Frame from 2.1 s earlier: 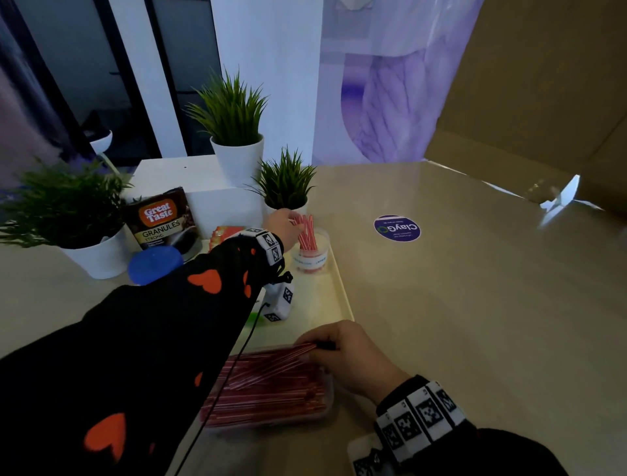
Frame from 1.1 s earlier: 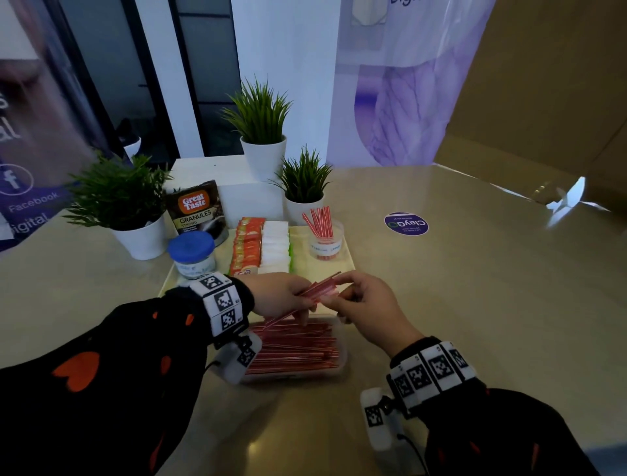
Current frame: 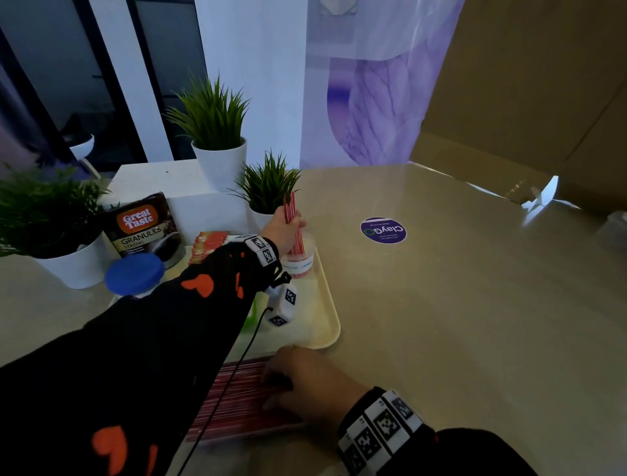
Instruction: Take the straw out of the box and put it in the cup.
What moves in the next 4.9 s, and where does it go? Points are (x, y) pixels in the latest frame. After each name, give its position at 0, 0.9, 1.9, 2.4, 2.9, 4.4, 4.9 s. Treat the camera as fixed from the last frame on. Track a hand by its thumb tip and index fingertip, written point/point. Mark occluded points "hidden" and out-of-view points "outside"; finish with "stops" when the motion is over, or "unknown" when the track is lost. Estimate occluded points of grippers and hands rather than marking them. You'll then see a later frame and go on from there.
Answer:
clear plastic box: (245, 400) (245, 400) (245, 400) (245, 400) (245, 400) (260, 397) (304, 326)
bunch of red straws: hidden (253, 342) (274, 213) (293, 234) hidden hidden hidden
bunch of red straws: hidden hidden hidden hidden hidden (272, 341) (281, 239)
left hand: (297, 213)/(300, 213) (295, 326)/(297, 320) (284, 217)/(288, 218) (291, 217)/(276, 208) (284, 316)/(281, 317) (252, 336)/(244, 356) (271, 247)/(271, 257)
right hand: (267, 401)/(264, 376) (283, 348)/(281, 344) (251, 433)/(259, 346) (250, 430)/(257, 344) (251, 433)/(258, 348) (286, 431)/(290, 337) (310, 361)/(337, 296)

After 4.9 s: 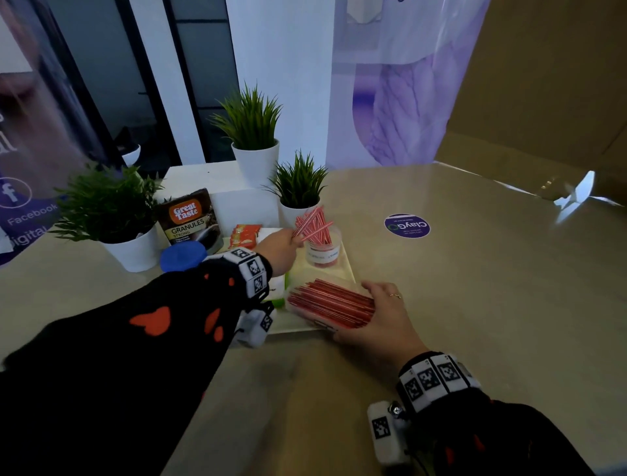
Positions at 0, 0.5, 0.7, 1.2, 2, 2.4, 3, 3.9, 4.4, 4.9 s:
clear plastic box: (330, 304) (335, 298) (333, 296) (334, 296) (347, 307) (348, 304) (347, 296) (346, 298) (354, 302) (351, 302)
bunch of red straws: (310, 228) (324, 230) (320, 226) hidden hidden hidden hidden hidden hidden hidden
bunch of red straws: hidden hidden hidden hidden hidden (347, 294) (319, 203) (326, 226) hidden hidden
left hand: (300, 235)/(300, 244) (310, 234)/(307, 234) (309, 231)/(298, 228) (314, 213)/(312, 220) (337, 301)/(339, 293) (335, 292)/(342, 287) (322, 201)/(329, 200) (330, 210)/(330, 202) (343, 305)/(347, 293) (346, 293)/(351, 287)
right hand: (335, 336)/(361, 281) (333, 323)/(359, 284) (332, 323)/(358, 285) (332, 323)/(356, 285) (334, 326)/(365, 282) (336, 328)/(376, 279) (338, 323)/(383, 274) stops

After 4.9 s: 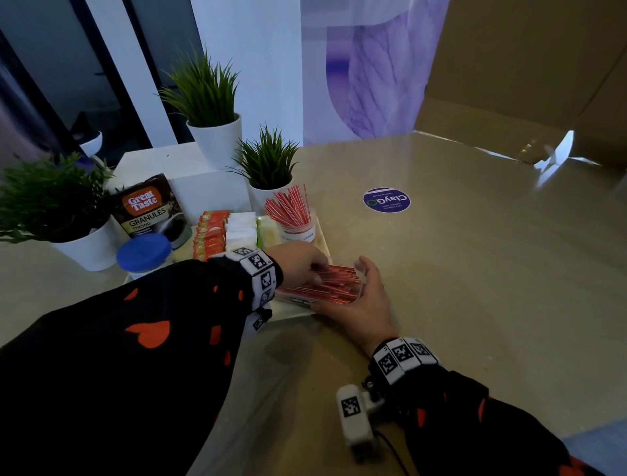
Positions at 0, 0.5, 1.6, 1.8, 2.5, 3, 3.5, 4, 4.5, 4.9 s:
clear plastic box: (325, 287) (320, 283) (316, 286) (322, 286) (321, 286) (315, 285) stops
bunch of red straws: (328, 276) (286, 184) hidden hidden hidden hidden hidden hidden hidden hidden
bunch of red straws: hidden hidden hidden hidden (332, 268) (294, 181) (284, 189) (287, 205) hidden hidden
left hand: (323, 276)/(328, 269) (287, 176)/(288, 175) (322, 269)/(324, 262) (320, 279)/(325, 270) (321, 271)/(323, 264) (297, 182)/(302, 182) (289, 187)/(288, 192) (277, 183)/(274, 180) (299, 194)/(289, 189) (314, 200)/(289, 190)

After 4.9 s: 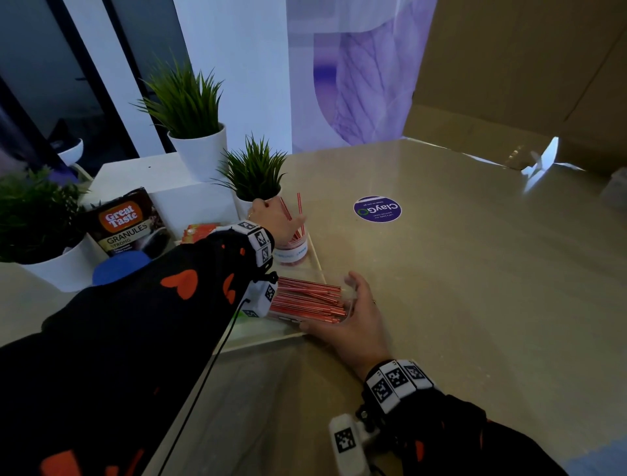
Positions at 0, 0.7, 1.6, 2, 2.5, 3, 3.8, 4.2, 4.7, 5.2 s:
bunch of red straws: hidden (318, 296) (293, 242) (274, 173) (279, 210) (282, 232) hidden hidden hidden hidden
bunch of red straws: hidden hidden (306, 308) (306, 308) (306, 308) (306, 308) (306, 308) (315, 305) (321, 272) (290, 190)
left hand: (303, 213)/(278, 202) (307, 313)/(319, 277) (311, 236)/(315, 234) (277, 166)/(282, 162) (292, 200)/(277, 183) (293, 203)/(289, 200) (308, 312)/(320, 286) (311, 308)/(318, 292) (317, 283)/(318, 279) (298, 181)/(306, 182)

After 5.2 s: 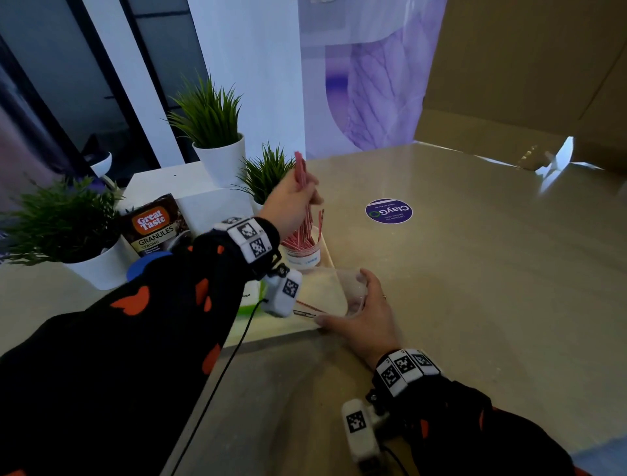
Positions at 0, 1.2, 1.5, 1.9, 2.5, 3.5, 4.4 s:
bunch of red straws: (304, 191) (304, 226) hidden hidden hidden hidden hidden
left hand: (311, 184)/(318, 185) (293, 192)/(301, 202) (318, 213)/(296, 198) (330, 259)/(327, 256) (314, 303)/(314, 304) (294, 211)/(291, 216) (316, 216)/(305, 216)

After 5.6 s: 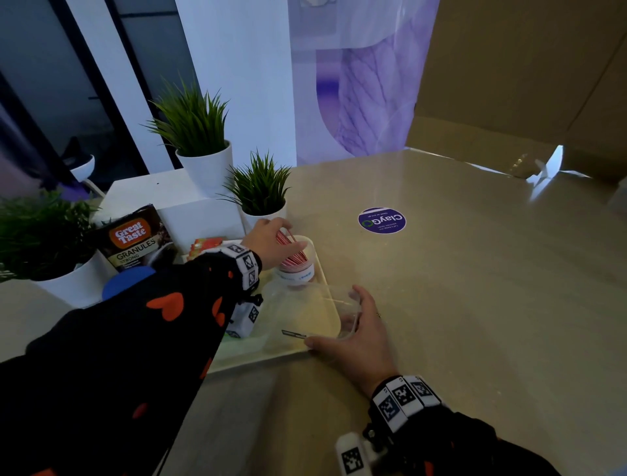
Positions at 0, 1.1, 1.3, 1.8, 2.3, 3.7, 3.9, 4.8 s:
left hand: (306, 240)/(290, 224) (289, 227)/(282, 231) (282, 219)/(272, 225) (296, 273)/(289, 238) (292, 258)/(278, 227) (288, 230)/(273, 219) (282, 226)/(273, 216) (285, 234)/(280, 227)

